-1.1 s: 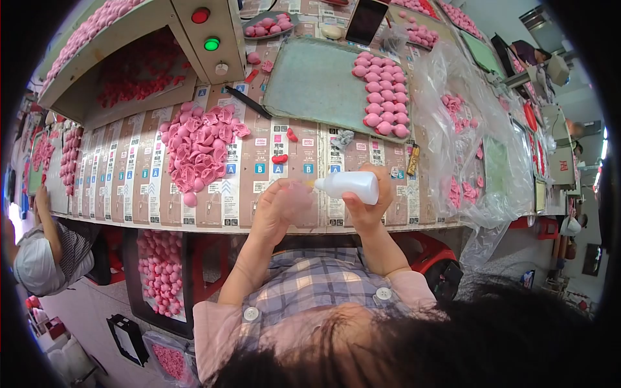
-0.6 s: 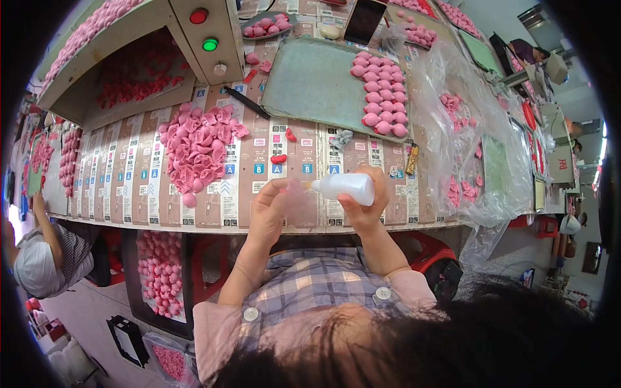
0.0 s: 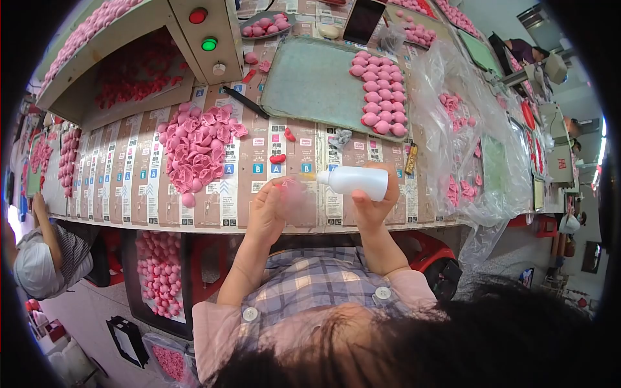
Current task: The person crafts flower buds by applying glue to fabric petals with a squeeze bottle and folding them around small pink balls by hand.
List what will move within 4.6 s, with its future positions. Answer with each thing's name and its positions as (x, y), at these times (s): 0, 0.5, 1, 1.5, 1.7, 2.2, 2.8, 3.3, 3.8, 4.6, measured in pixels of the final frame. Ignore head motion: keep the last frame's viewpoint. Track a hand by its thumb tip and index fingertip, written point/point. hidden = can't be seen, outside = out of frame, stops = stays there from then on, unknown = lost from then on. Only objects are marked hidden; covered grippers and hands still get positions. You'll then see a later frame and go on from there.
white glue squeeze bottle: (356, 181) (360, 183) (359, 175) (344, 185) (342, 186) (346, 192) (368, 183) (380, 157) stops
pink fabric petal bud with red base: (289, 187) (285, 188) (277, 182) (290, 186) (290, 187) (288, 187) (281, 186) (268, 179) (260, 168) (266, 182)
left hand: (273, 186)/(292, 179) (283, 195)/(286, 180) (258, 183)/(276, 171) (275, 185)/(291, 177) (274, 184)/(292, 176) (269, 183)/(288, 174) (263, 183)/(278, 173) (250, 176)/(264, 168) (246, 168)/(260, 163) (248, 182)/(262, 169)
right hand: (349, 191)/(364, 173) (361, 194)/(367, 173) (350, 189)/(365, 168) (336, 194)/(354, 174) (333, 194)/(349, 175) (341, 199)/(355, 181) (365, 188)/(375, 174) (376, 165)/(388, 150) (482, 178)/(482, 173) (344, 191)/(354, 178)

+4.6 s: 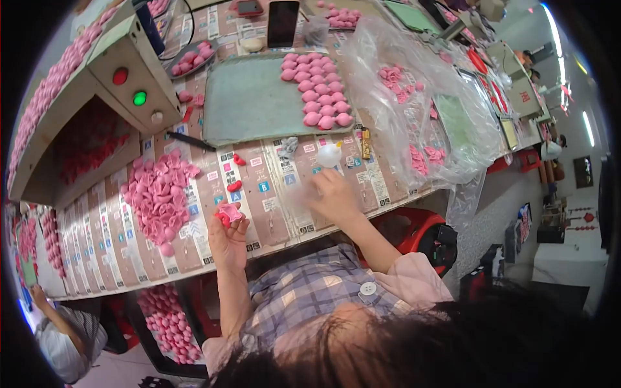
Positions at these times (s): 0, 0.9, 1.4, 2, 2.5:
pink fabric petal bud with red base: (228, 213) (261, 211) (261, 214) (267, 219) hidden
left hand: (211, 218)/(221, 201) (246, 215)/(256, 201) (260, 218)/(261, 206) (269, 222)/(261, 195) (269, 228)/(268, 197)
right hand: (304, 197)/(311, 182) (279, 216)/(278, 197) (274, 222)/(271, 201) (275, 233)/(267, 209) (278, 233)/(271, 220)

